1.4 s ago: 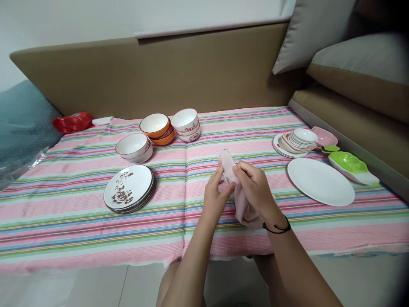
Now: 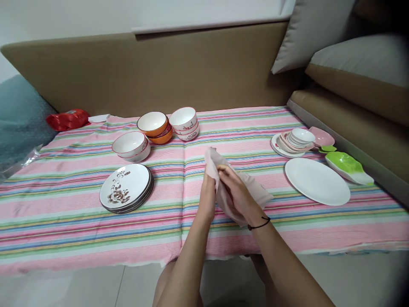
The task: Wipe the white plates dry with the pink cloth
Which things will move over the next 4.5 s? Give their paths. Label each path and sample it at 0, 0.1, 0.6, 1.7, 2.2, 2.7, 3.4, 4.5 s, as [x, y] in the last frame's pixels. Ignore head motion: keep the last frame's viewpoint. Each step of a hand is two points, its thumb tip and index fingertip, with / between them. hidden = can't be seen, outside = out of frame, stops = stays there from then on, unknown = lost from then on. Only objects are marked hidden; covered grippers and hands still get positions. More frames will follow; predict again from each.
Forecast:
pink cloth: [238, 184] [235, 182] [244, 184] [231, 189] [234, 202] [230, 201] [236, 198] [239, 200]
white floral plate with dark rim: [219, 183] [219, 183] [217, 183] [225, 189] [225, 200] [204, 171] [203, 172] [208, 174]
left hand: [213, 172]/[216, 163] [203, 171]/[211, 163] [201, 170]/[210, 165] [207, 168]/[221, 166] [218, 179]/[227, 185] [183, 167]/[193, 160] [177, 167]/[186, 159] [183, 166]/[193, 159]
right hand: [220, 173]/[213, 170] [212, 179]/[205, 168] [212, 178]/[214, 159] [221, 184]/[218, 166] [238, 177]/[240, 182] [236, 180]/[237, 185] [238, 175]/[236, 172] [241, 174]/[241, 172]

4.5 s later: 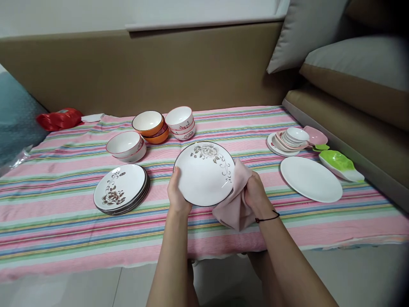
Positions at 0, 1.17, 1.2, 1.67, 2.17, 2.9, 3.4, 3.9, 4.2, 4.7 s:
left hand: [179, 166]/[189, 159] [178, 167]/[187, 160] [178, 167]/[187, 160] [180, 167]/[189, 159] [176, 168]/[188, 159] [172, 167]/[182, 157] [170, 167]/[181, 156] [171, 168]/[181, 157] [171, 168]/[181, 157] [178, 167]/[191, 160]

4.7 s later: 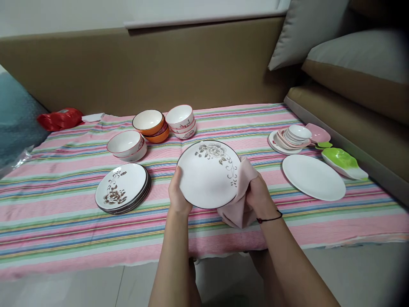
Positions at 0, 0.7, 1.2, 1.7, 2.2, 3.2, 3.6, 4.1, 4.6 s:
pink cloth: [240, 198] [237, 191] [238, 193] [241, 184] [230, 181] [235, 191] [233, 192] [233, 199] [232, 209]
white floral plate with dark rim: [209, 174] [209, 169] [216, 175] [221, 184] [213, 188] [222, 199] [220, 199] [216, 203] [209, 209]
left hand: [179, 166]/[192, 159] [180, 168]/[192, 158] [193, 168]/[202, 162] [206, 170]/[215, 169] [189, 166]/[207, 163] [208, 178]/[220, 178] [203, 182]/[215, 178] [194, 194]/[208, 186] [189, 205]/[204, 193]
right hand: [240, 165]/[235, 166] [228, 173]/[231, 176] [234, 166]/[236, 165] [247, 165]/[242, 166] [200, 184]/[202, 162] [209, 191]/[209, 173] [207, 196]/[205, 183] [207, 206]/[210, 186] [205, 214]/[206, 197]

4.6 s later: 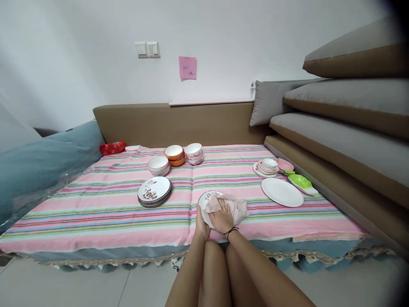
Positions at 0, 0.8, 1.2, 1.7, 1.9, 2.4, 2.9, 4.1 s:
pink cloth: [228, 209] [227, 200] [226, 197] [226, 197] [225, 196] [223, 196] stops
white floral plate with dark rim: [212, 209] [215, 196] [216, 196] [214, 193] [214, 194] [213, 194] hidden hidden
left hand: [199, 204]/[209, 198] [206, 186]/[210, 192] [205, 185]/[210, 192] [209, 182]/[212, 190] [213, 188]/[209, 190] [202, 184]/[204, 188] [193, 190]/[196, 190] [198, 183]/[199, 186]
right hand: [209, 210]/[210, 201] [209, 195]/[211, 188] [210, 193]/[207, 183] [207, 189]/[206, 183] [209, 190]/[208, 180] [204, 193]/[204, 182] [206, 190]/[203, 188] [203, 196]/[202, 186]

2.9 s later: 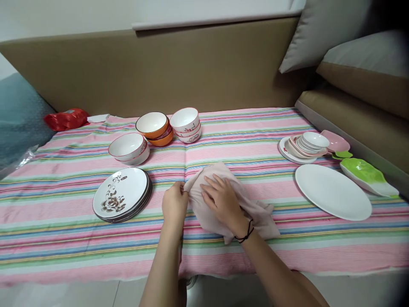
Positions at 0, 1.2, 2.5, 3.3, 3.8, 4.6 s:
pink cloth: [225, 203] [228, 203] [231, 201] [235, 204] [240, 201] [236, 200]
left hand: [183, 192]/[188, 189] [190, 180]/[193, 183] [204, 175]/[208, 185] [214, 176]/[217, 171] [215, 177]/[223, 171] [216, 176]/[219, 170]
right hand: [204, 193]/[199, 187] [200, 200]/[198, 182] [204, 192]/[201, 174] unknown

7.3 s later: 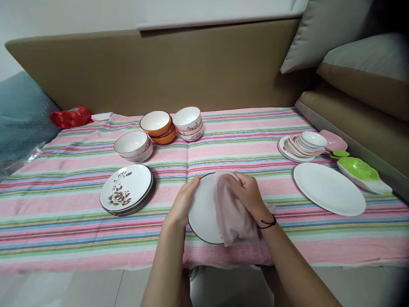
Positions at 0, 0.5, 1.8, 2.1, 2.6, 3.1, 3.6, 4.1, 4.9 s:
pink cloth: [233, 210] [230, 200] [233, 203] stops
white floral plate with dark rim: [215, 207] [204, 181] [211, 186] stops
left hand: [201, 176]/[209, 179] [176, 170]/[190, 166] [185, 168]/[197, 168] stops
right hand: [228, 177]/[244, 187] [231, 174]/[237, 186] [236, 173]/[248, 185] [237, 172]/[241, 176] [238, 171]/[245, 184] [239, 171]/[247, 184] [237, 171]/[238, 176] [237, 171]/[236, 176] [235, 174]/[241, 185]

